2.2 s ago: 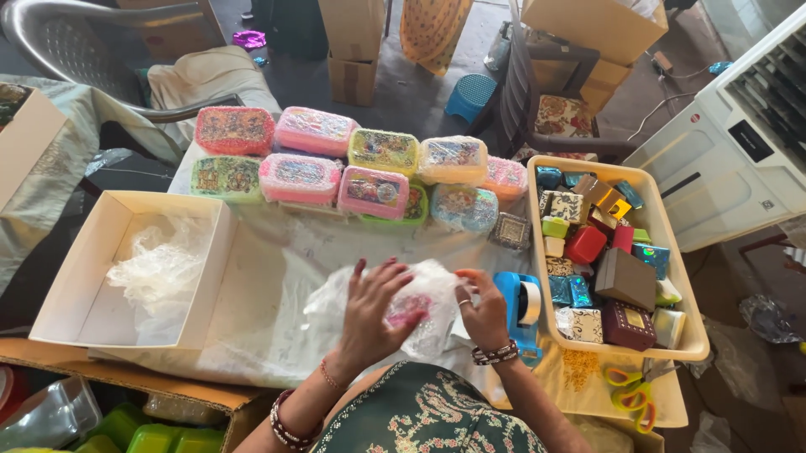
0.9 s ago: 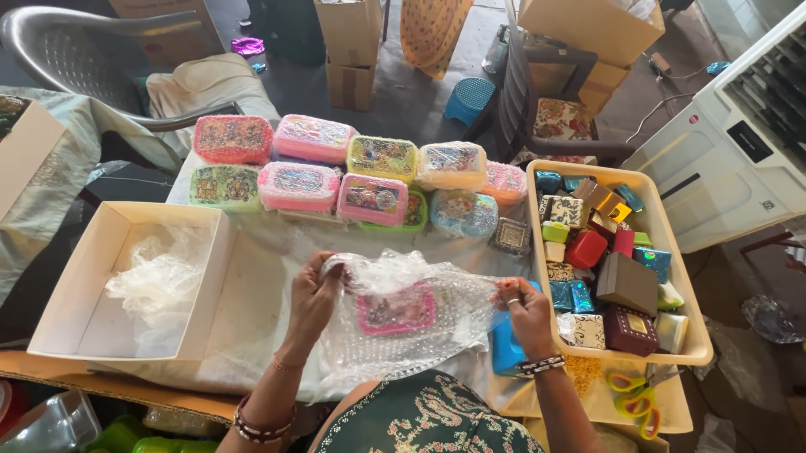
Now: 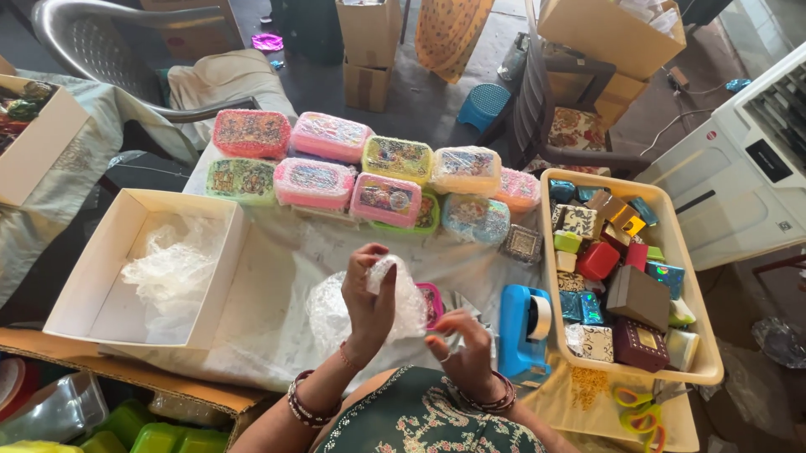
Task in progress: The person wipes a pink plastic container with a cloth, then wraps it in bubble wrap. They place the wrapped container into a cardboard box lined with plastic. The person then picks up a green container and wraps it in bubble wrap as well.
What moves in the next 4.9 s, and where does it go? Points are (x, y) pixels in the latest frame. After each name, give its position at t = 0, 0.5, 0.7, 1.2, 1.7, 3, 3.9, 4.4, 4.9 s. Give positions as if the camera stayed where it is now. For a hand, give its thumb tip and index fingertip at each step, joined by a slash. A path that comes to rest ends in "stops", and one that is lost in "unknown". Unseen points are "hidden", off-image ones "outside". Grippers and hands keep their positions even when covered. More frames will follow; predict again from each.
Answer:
clear bubble wrap sheet: (365, 306) (413, 311) (424, 315) (464, 307) (463, 306) (403, 320) (355, 331) (360, 304) (361, 318)
left hand: (396, 265)/(383, 264) (411, 279)/(399, 270) (391, 268)/(383, 263) (291, 239)/(289, 221) (443, 332)/(449, 329) (379, 287)/(382, 270) (437, 328)/(439, 305) (451, 329)/(443, 320) (439, 318)/(434, 311)
right hand: (430, 331)/(447, 316) (445, 318)/(449, 285) (473, 309)/(470, 285) (552, 284)/(544, 293) (523, 277)/(514, 275) (464, 341)/(472, 314) (456, 321)/(445, 293) (464, 317)/(452, 293) (469, 321)/(461, 309)

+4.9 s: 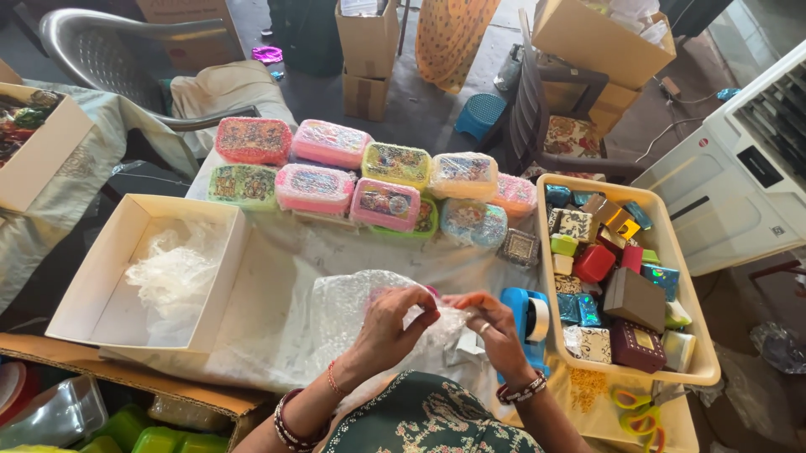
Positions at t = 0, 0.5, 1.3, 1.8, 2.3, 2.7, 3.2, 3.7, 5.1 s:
clear bubble wrap sheet: (359, 317) (353, 329) (352, 324) (355, 322) (366, 319) (413, 328) (416, 333) (405, 328) (360, 294)
left hand: (436, 316)/(431, 309) (447, 327)/(439, 321) (447, 351)/(445, 325) (436, 314)/(432, 307) (452, 345)/(449, 303) (424, 305)/(425, 290) (448, 321)/(441, 285) (416, 288)/(413, 264) (403, 278)/(405, 270)
right hand: (465, 320)/(457, 308) (450, 330)/(446, 324) (459, 319)/(456, 316) (445, 326)/(452, 300) (464, 306)/(457, 298) (471, 307)/(465, 297) (475, 298)/(468, 307) (450, 313)/(455, 290) (442, 313)/(447, 291)

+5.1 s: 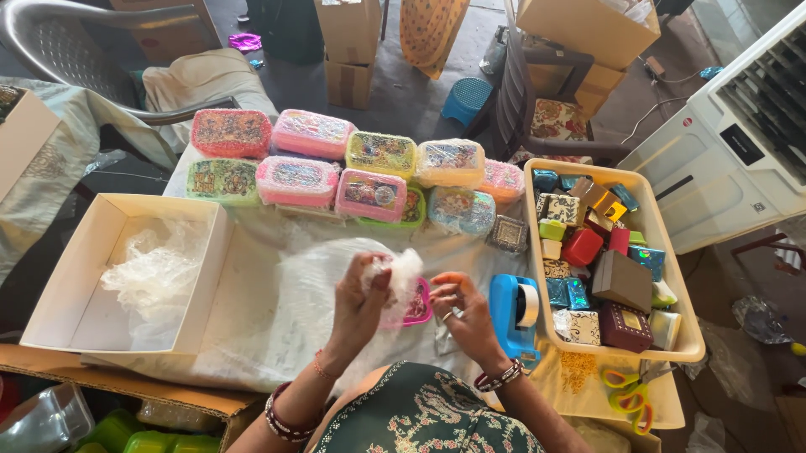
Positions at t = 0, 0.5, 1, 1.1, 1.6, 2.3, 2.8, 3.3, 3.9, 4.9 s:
clear bubble wrap sheet: (346, 289) (384, 292) (366, 304) (369, 306) (403, 342) (380, 306) (400, 330) (428, 339) (462, 335) (407, 348)
left hand: (389, 271)/(391, 264) (391, 276)/(401, 273) (429, 308)/(429, 281) (427, 307)/(431, 287) (417, 307)/(414, 295) (410, 286)/(415, 270) (425, 302)/(427, 274) (441, 304)/(434, 293) (470, 295)/(466, 273) (424, 300)/(411, 304)
right hand: (431, 305)/(435, 282) (442, 298)/(434, 280) (439, 300)/(433, 281) (443, 302)/(437, 287) (442, 315)/(438, 309) (424, 310)/(429, 287) (432, 299)/(432, 278) (451, 299)/(452, 295) (501, 286)/(494, 287) (438, 299)/(434, 299)

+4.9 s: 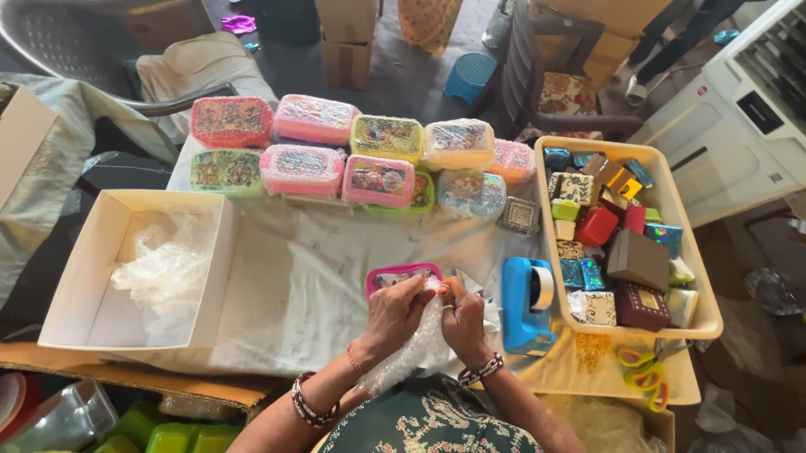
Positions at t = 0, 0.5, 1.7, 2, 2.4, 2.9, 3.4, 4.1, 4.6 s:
clear bubble wrap sheet: (416, 340) (389, 305) (384, 303) (382, 296) (386, 304) (406, 297) (414, 319) (398, 323) (389, 343)
left hand: (432, 292)/(418, 296) (399, 290)/(390, 245) (313, 256)/(308, 222) (343, 266)/(332, 226) (390, 280)/(395, 255) (407, 293)/(407, 257) (394, 266)/(381, 271) (377, 268)/(371, 277) (394, 295)/(388, 282)
right hand: (445, 289)/(442, 289) (415, 290)/(432, 254) (495, 276)/(490, 278) (483, 280)/(475, 284) (410, 295)/(425, 264) (437, 284)/(431, 283) (463, 284)/(453, 293) (456, 293)/(454, 293) (420, 313)/(421, 283)

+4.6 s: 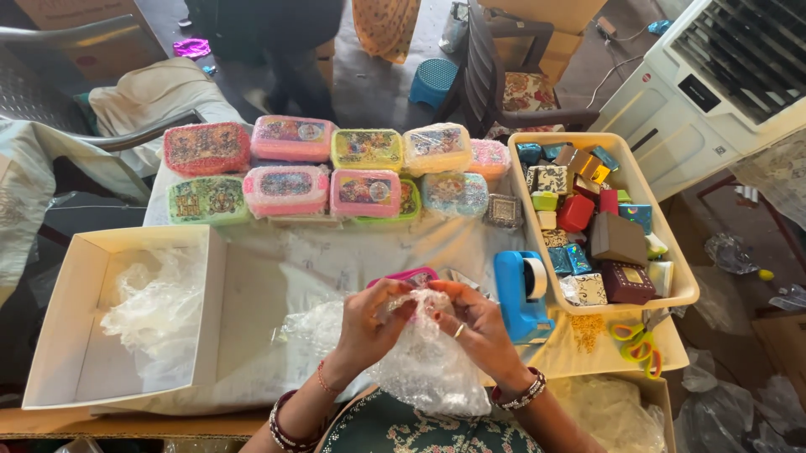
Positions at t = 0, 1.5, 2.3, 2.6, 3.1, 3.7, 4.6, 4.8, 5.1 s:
clear bubble wrap sheet: (413, 350) (393, 355) (352, 346) (356, 331) (381, 320) (381, 297) (356, 299) (357, 293) (353, 287)
left hand: (412, 302)/(404, 290) (410, 312)/(405, 297) (365, 281)/(364, 272) (367, 269)/(361, 257) (348, 270)/(334, 261) (323, 252)/(312, 239) (398, 324)/(383, 292) (401, 321)/(382, 285) (396, 312)/(385, 272)
right hand: (439, 316)/(433, 286) (422, 332)/(421, 332) (490, 268)/(447, 262) (391, 387)/(379, 327) (486, 272)/(483, 296) (454, 264)/(453, 277) (408, 309)/(404, 281) stops

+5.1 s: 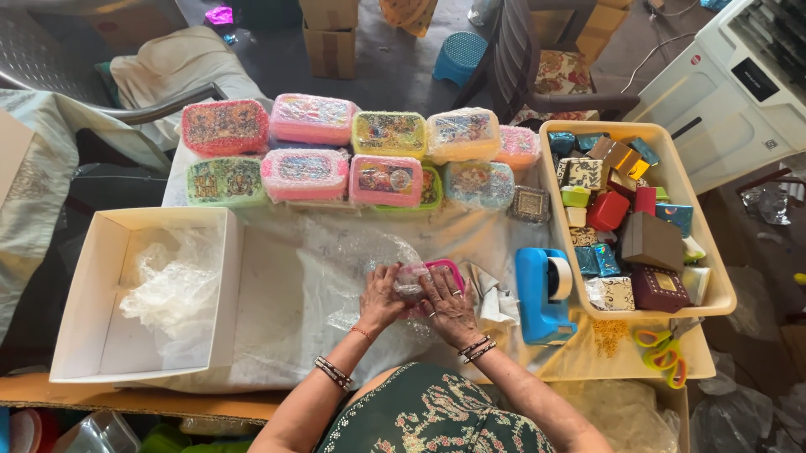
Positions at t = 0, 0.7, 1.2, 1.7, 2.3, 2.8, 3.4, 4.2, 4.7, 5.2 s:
clear bubble wrap sheet: (368, 279) (375, 275) (334, 281) (284, 257) (357, 305) (369, 309) (367, 301) (373, 318) (372, 319) (360, 327)
magenta plastic container with picture lid: (426, 286) (426, 286) (426, 286) (423, 292) (472, 274) stops
left hand: (411, 308)/(402, 266) (408, 311)/(396, 275) (401, 307)/(388, 290) (346, 272)/(341, 277) (416, 349)/(417, 323) (399, 332)/(396, 303) (403, 328)/(398, 300) (405, 329)/(397, 296) (401, 319)/(383, 291) (401, 321)/(383, 290)
right hand: (424, 303)/(421, 275) (427, 301)/(423, 277) (417, 283)/(395, 287) (423, 315)/(428, 276) (407, 330)/(399, 298) (409, 336)/(407, 306) (414, 343)/(407, 314) (461, 350)/(465, 344) (465, 350)/(477, 347) (430, 360)/(416, 337)

